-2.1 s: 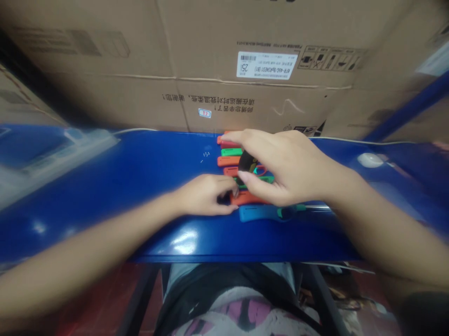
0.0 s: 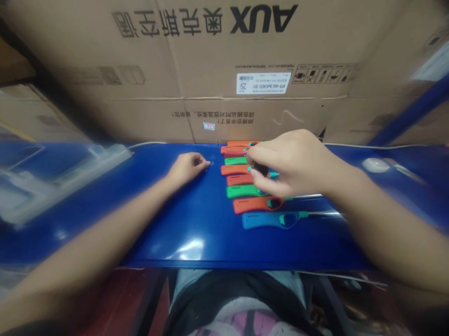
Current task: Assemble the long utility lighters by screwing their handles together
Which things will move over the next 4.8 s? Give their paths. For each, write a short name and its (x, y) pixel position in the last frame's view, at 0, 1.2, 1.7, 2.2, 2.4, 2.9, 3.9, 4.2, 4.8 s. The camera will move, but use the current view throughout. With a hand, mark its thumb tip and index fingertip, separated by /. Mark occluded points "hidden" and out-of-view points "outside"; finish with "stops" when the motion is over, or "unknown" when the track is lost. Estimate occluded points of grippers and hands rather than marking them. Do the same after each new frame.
black and yellow screwdriver: (260, 169) (259, 162) (245, 161) (245, 157) (247, 153) (224, 156) (233, 156) (228, 156) (234, 160)
left hand: (211, 163)/(205, 167) (211, 163)/(206, 163) (233, 199)/(237, 188) stops
right hand: (256, 169)/(264, 173) (255, 162)/(254, 164) (239, 163)/(237, 154) (238, 151)/(241, 149) (240, 146)/(245, 149) (213, 154)/(225, 158) (229, 161)/(224, 152) (225, 155)/(220, 148) (224, 164)/(225, 158)

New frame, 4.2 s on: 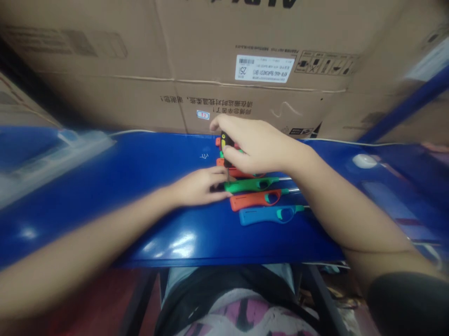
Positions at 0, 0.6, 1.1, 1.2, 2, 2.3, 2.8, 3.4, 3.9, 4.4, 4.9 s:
black and yellow screwdriver: (227, 147) (234, 151) (229, 150) (234, 152) (235, 152) (232, 152) (232, 152) (230, 149) (233, 149) (233, 151) (239, 148)
left hand: (230, 195)/(239, 186) (231, 196)/(237, 184) (231, 196)/(236, 186) (231, 196)/(235, 186) (231, 196)/(226, 188) stops
right hand: (224, 146)/(217, 138) (223, 155)/(223, 149) (226, 156)/(221, 149) (225, 156)/(223, 153) (225, 155)/(223, 150) (227, 157)/(219, 147) (226, 155)/(221, 150) (226, 153)/(221, 148) (227, 152)/(225, 149) (229, 154)/(224, 150) (233, 154)/(232, 155)

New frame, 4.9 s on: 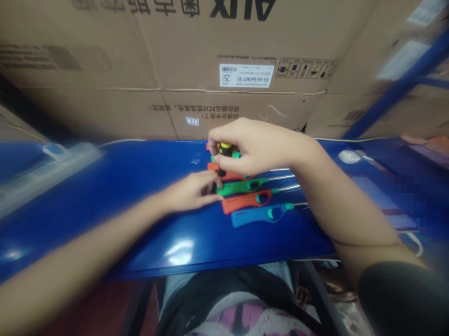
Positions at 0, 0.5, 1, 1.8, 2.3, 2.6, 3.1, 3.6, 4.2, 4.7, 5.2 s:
black and yellow screwdriver: (224, 153) (218, 155) (219, 155) (247, 135) (258, 134) (263, 134) (236, 137) (224, 144) (215, 146) stops
left hand: (223, 199)/(219, 191) (223, 199)/(220, 190) (223, 199)/(218, 191) (222, 199)/(220, 191) (220, 193)/(217, 192) (223, 190)/(213, 191) (195, 154)/(190, 160) (191, 158)/(190, 161) (219, 183)/(222, 174) (221, 182)/(226, 171) (223, 184)/(224, 175)
right hand: (219, 159)/(219, 160) (216, 160)/(209, 148) (215, 163)/(212, 154) (238, 153)/(237, 149) unknown

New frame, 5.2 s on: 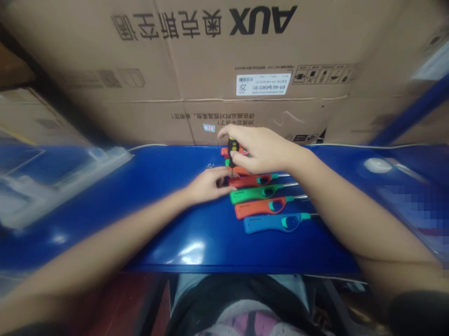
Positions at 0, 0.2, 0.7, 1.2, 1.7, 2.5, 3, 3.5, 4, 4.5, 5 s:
right hand: (231, 154)/(224, 145) (228, 157)/(222, 148) (227, 156)/(222, 149) (225, 152)/(223, 145) (228, 153)/(224, 146) (229, 152)/(220, 135) (231, 154)/(221, 139) (230, 152)/(221, 139) (233, 153)/(220, 139) (230, 155)/(225, 146) (230, 154)/(224, 143)

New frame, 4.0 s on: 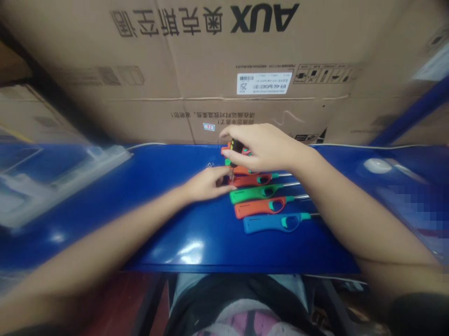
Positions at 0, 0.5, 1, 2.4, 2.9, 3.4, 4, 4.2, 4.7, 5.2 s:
black and yellow screwdriver: (236, 150) (236, 150) (234, 148) (261, 139) (266, 134) stops
left hand: (238, 189)/(232, 183) (237, 189)/(231, 184) (237, 189)/(231, 184) (233, 182)/(227, 183) (233, 181)/(227, 181) (234, 179)/(223, 182) (236, 179)/(227, 179) (234, 179)/(225, 180) (234, 178)/(228, 178) (236, 181)/(227, 183)
right hand: (233, 152)/(220, 138) (231, 154)/(225, 145) (231, 153)/(224, 142) (258, 149)/(263, 147) (263, 146)/(265, 144) stops

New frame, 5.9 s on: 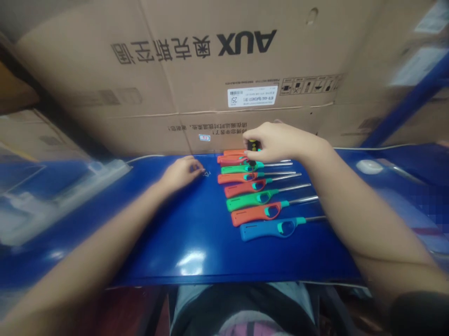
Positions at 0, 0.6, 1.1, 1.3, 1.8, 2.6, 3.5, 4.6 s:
black and yellow screwdriver: (253, 147) (240, 149) (227, 158) (225, 160) (226, 154) (231, 154) (226, 157) (230, 159)
left hand: (203, 170)/(202, 172) (219, 179)/(220, 175) (224, 187)/(225, 180) (224, 187)/(226, 180) (227, 188)/(227, 181) (227, 188)/(227, 181) (229, 188)/(227, 180) (229, 189)/(226, 184)
right hand: (251, 155)/(254, 153) (238, 153)/(235, 146) (223, 162)/(223, 157) (220, 164)/(222, 161) (220, 156)/(222, 144) (224, 156)/(225, 149) (222, 160)/(218, 149) (220, 162)/(220, 154)

